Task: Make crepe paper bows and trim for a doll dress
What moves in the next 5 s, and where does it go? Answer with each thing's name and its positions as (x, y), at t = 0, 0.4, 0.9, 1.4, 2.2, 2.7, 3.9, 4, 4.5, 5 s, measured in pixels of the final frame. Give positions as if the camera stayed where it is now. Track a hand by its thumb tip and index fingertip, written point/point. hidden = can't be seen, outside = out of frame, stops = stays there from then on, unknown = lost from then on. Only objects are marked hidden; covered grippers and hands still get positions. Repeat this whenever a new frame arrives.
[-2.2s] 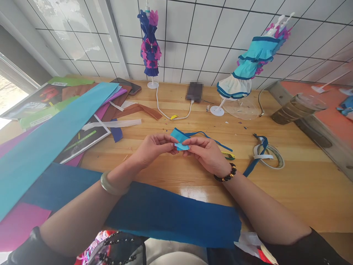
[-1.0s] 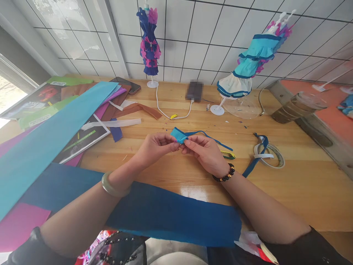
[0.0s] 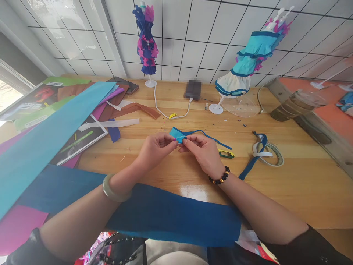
right hand: (183, 140)/(184, 142) (183, 141)/(184, 143) (184, 141)/(186, 142) (185, 141)/(187, 135) (182, 143)/(183, 135) (183, 145)/(182, 142) (184, 147)/(182, 143) (184, 147)/(181, 143) (184, 145)/(184, 142) (185, 143)/(184, 144)

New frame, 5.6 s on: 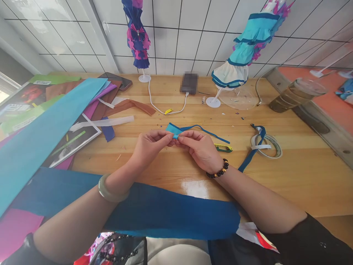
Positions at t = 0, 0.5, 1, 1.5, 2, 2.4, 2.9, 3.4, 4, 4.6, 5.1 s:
left hand: (173, 136)/(173, 138) (172, 136)/(173, 137) (172, 136)/(173, 137) (174, 138)/(174, 136) (176, 141)/(174, 137) (176, 141)/(174, 138) (173, 139)/(173, 138) (174, 142)/(173, 141) (174, 142)/(173, 139) (169, 134)/(169, 128) (172, 144)/(174, 124)

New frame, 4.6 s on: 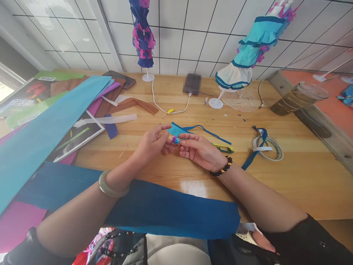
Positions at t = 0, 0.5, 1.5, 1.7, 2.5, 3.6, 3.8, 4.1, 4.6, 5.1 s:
left hand: (172, 133)/(172, 127) (175, 143)/(177, 123) (175, 147)/(181, 140) (170, 144)/(178, 136) (173, 147)/(186, 138) (171, 146)/(183, 128) (172, 147)/(181, 124) (169, 142)/(173, 118) (169, 138)/(172, 120) (170, 139)/(172, 120)
right hand: (181, 142)/(181, 137) (185, 140)/(184, 134) (184, 145)/(180, 138) (186, 143)/(183, 135) (182, 142)/(179, 141) (180, 147)/(176, 146) (181, 147)/(179, 147) (184, 144)/(182, 144) (182, 145)/(179, 145) (182, 146)/(179, 147)

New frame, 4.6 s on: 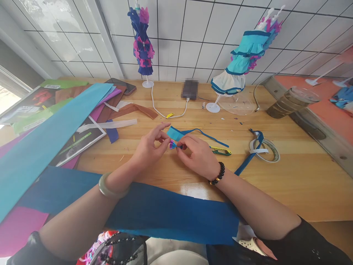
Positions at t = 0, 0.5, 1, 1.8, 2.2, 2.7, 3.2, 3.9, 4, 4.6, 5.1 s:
small light blue crepe paper bow piece: (173, 145) (173, 146) (174, 147) (173, 146) (173, 147) (174, 147) (174, 146) (174, 146) (174, 143) (160, 126) (160, 127)
left hand: (168, 141)/(171, 124) (169, 142)/(171, 124) (171, 144)/(173, 126) (171, 149)/(177, 146) (170, 149)/(175, 148) (168, 148)/(172, 148) (173, 150)/(175, 146) (170, 148)/(173, 148) (169, 145)/(172, 145) (158, 130)/(156, 130) (160, 131)/(157, 130)
right hand: (181, 149)/(178, 148) (180, 149)/(177, 150) (180, 149)/(177, 150) (179, 150)/(177, 150) (178, 150)/(177, 150) (177, 152)/(175, 146) (180, 149)/(178, 148) (178, 149)/(176, 148) (179, 148)/(177, 142) (231, 110)/(230, 105) (205, 143)/(194, 133)

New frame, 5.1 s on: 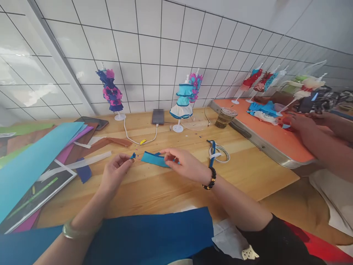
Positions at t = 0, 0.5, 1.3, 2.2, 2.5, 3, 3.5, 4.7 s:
small light blue crepe paper bow piece: (133, 156) (134, 156) hidden (136, 158) (136, 157) (137, 158) (138, 159) (146, 170)
long dark blue crepe strip: (212, 160) (212, 160) (234, 162) (232, 168) (232, 167) (241, 172) (239, 167) hidden
roll of white double-sided tape: (220, 154) (220, 154) (220, 154) (220, 154) (220, 154) (219, 154) (219, 154) (197, 183)
right hand: (169, 161)/(160, 155) (222, 156)/(221, 152) (237, 149)/(237, 141) (219, 143)/(222, 147) (217, 143)/(219, 146) (215, 139)/(215, 143) (214, 138)/(214, 142) (167, 190)/(162, 194)

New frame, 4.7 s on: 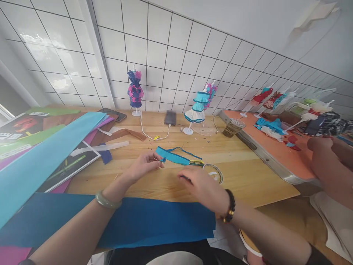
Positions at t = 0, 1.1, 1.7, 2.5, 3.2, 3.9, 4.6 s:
small light blue crepe paper bow piece: (163, 160) (173, 182) (169, 179) (165, 174) (165, 168) (166, 174) (166, 173)
long dark blue crepe strip: hidden (156, 210) (152, 210) (149, 204) stops
yellow and black thread snips: (196, 163) (196, 163) (196, 163) (196, 163) (196, 163) (193, 155) (194, 204)
left hand: (162, 162)/(161, 162) (168, 185)/(169, 185) (165, 181)/(165, 180) (161, 175)/(160, 174) (163, 170)/(162, 170) (163, 176)/(163, 175) (163, 176)/(164, 175)
right hand: (182, 178)/(176, 181) (187, 180)/(186, 181) (189, 179)/(189, 183) (189, 181)/(187, 180) (194, 171)/(191, 169) (205, 160)/(199, 160) (194, 196)/(193, 211)

